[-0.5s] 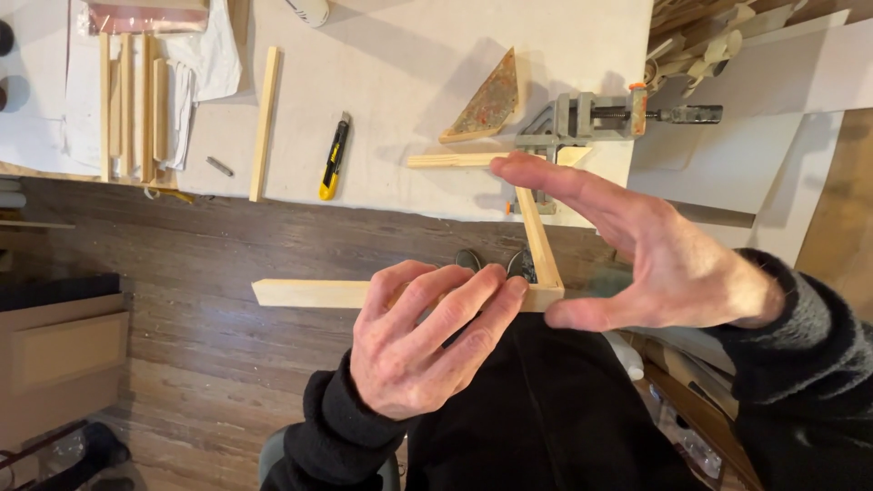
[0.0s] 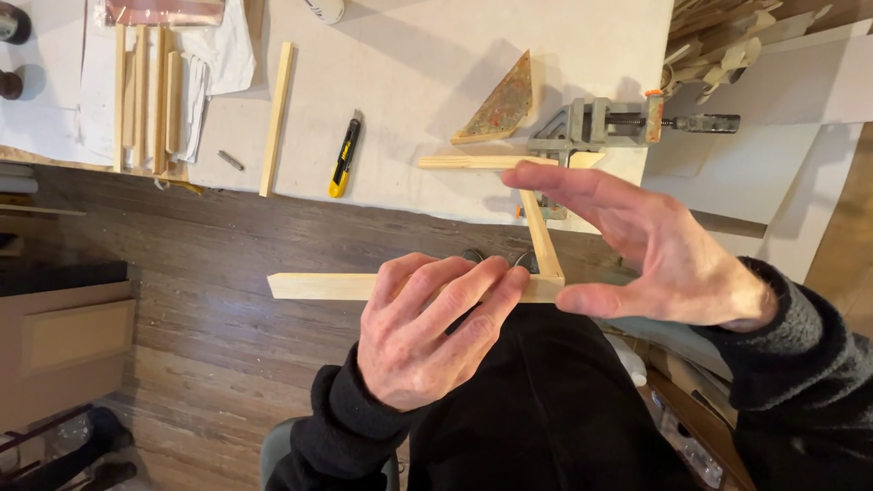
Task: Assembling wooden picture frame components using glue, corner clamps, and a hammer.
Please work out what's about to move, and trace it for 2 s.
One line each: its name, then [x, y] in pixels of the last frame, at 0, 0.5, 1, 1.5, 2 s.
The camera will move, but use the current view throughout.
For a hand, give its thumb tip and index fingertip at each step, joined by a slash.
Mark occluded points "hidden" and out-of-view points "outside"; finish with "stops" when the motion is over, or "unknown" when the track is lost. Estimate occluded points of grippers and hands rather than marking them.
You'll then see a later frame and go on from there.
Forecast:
L-shaped wooden frame piece: [416, 286] [251, 241] [260, 131] [235, 121] [235, 121]
left hand: [495, 303]/[516, 272] [301, 270]/[279, 254] [326, 216]/[311, 209] [334, 225]/[318, 219] [304, 208]/[353, 149]
right hand: [563, 300]/[528, 169] [602, 232]/[588, 224] [504, 271]/[497, 265] [487, 264]/[480, 264] [395, 274]/[416, 219]

